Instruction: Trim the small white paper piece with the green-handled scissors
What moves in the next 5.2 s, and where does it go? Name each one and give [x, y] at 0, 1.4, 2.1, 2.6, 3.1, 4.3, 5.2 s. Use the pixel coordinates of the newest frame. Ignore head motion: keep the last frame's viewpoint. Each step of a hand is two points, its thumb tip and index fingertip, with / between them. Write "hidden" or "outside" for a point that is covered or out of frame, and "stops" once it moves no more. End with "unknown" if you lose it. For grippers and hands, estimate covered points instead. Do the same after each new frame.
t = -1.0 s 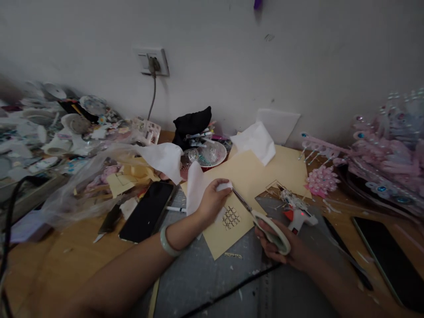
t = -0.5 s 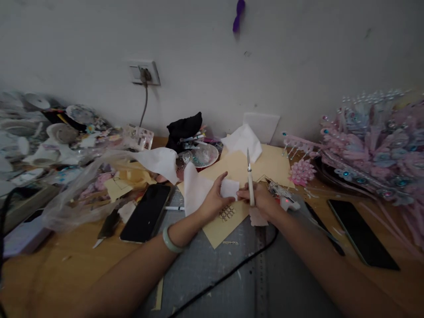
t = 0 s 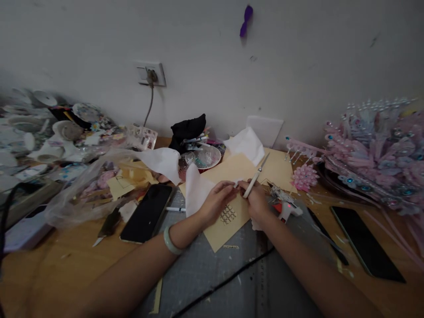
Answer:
green-handled scissors: [254, 179] [252, 212] stops
right hand: [239, 181]/[244, 185] [254, 213]/[251, 228] [250, 214]/[251, 228] [248, 215]/[252, 230] [251, 212]/[254, 229] [248, 215]/[255, 230] [252, 211]/[253, 228]

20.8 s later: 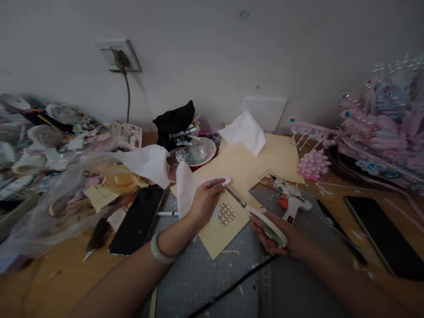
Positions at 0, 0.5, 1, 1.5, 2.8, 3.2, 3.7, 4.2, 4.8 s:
right hand: [252, 212]/[260, 232] [248, 216]/[258, 232] [248, 217]/[259, 233] [250, 216]/[258, 234] [246, 217]/[258, 235] [245, 217]/[259, 235] [250, 214]/[260, 234] [247, 214]/[259, 233] [245, 215]/[257, 233]

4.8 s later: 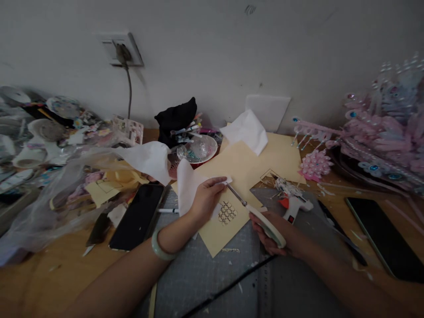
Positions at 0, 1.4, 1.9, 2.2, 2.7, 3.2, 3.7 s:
right hand: [246, 214]/[258, 232] [254, 211]/[260, 231] [249, 216]/[259, 231] [249, 216]/[258, 231] [248, 215]/[258, 231] [250, 215]/[259, 231] [255, 212]/[261, 232]

